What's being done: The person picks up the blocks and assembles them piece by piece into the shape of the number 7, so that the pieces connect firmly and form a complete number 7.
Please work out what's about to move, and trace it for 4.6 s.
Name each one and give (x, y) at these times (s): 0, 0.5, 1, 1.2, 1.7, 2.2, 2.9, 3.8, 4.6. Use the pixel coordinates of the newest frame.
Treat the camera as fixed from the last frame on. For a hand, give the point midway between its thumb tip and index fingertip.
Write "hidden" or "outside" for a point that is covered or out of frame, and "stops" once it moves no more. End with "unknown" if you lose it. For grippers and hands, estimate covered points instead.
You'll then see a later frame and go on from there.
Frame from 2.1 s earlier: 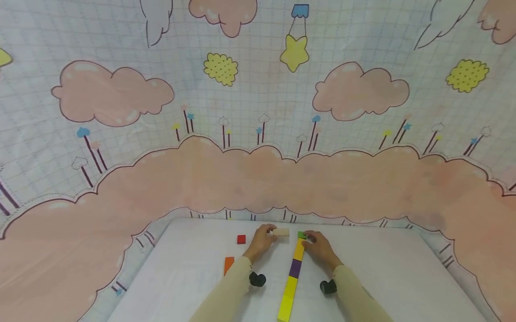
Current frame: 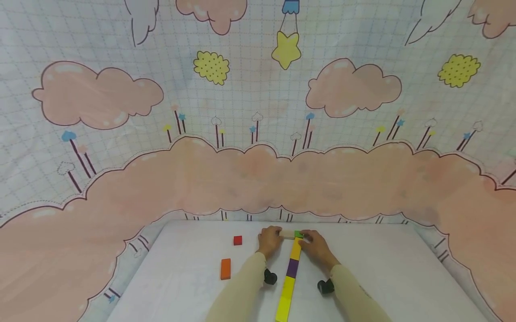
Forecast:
left hand: (276, 232) (277, 232) (277, 232) (277, 232) (277, 232) (276, 225) (268, 222) (252, 229) (229, 238)

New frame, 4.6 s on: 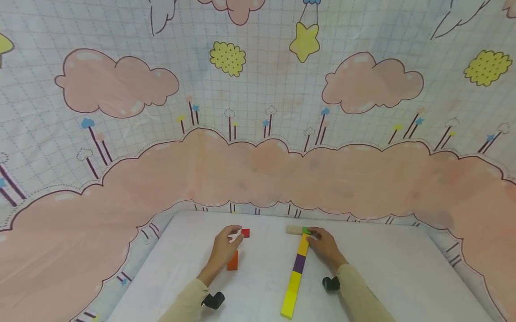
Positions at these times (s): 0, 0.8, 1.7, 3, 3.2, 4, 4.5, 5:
orange rectangular block: (233, 261) (233, 261) (234, 259) (236, 262) (235, 260) (236, 247) (244, 237) (256, 229)
left hand: (238, 231) (230, 245) (229, 258) (229, 262) (229, 261) (230, 247) (238, 238) (250, 229)

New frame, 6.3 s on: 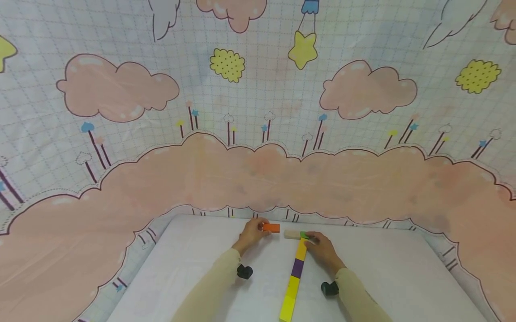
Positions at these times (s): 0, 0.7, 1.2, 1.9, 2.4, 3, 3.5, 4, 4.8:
left hand: (265, 228) (268, 233) (270, 233) (270, 233) (269, 231) (266, 226) (250, 224) (236, 228) (236, 232)

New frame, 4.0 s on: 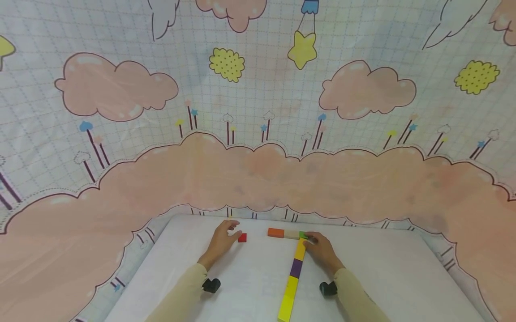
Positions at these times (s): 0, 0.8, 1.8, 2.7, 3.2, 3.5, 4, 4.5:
red cube block: (243, 237) (243, 237) (242, 238) (240, 237) (237, 236) (236, 235) (240, 228) (248, 224)
left hand: (236, 228) (235, 232) (236, 237) (233, 238) (231, 236) (230, 235) (234, 229) (241, 224)

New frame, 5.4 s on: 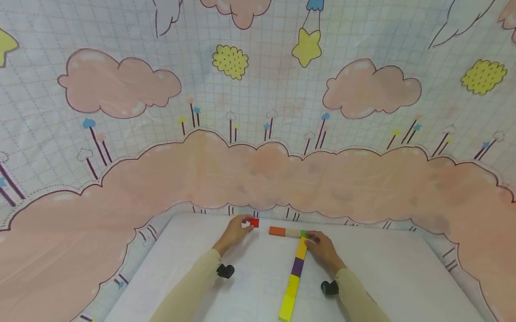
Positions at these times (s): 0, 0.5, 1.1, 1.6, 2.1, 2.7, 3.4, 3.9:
red cube block: (255, 222) (258, 221) (261, 223) (262, 224) (263, 227) (265, 229) stops
left hand: (248, 222) (252, 220) (255, 222) (256, 224) (257, 226) (259, 229) stops

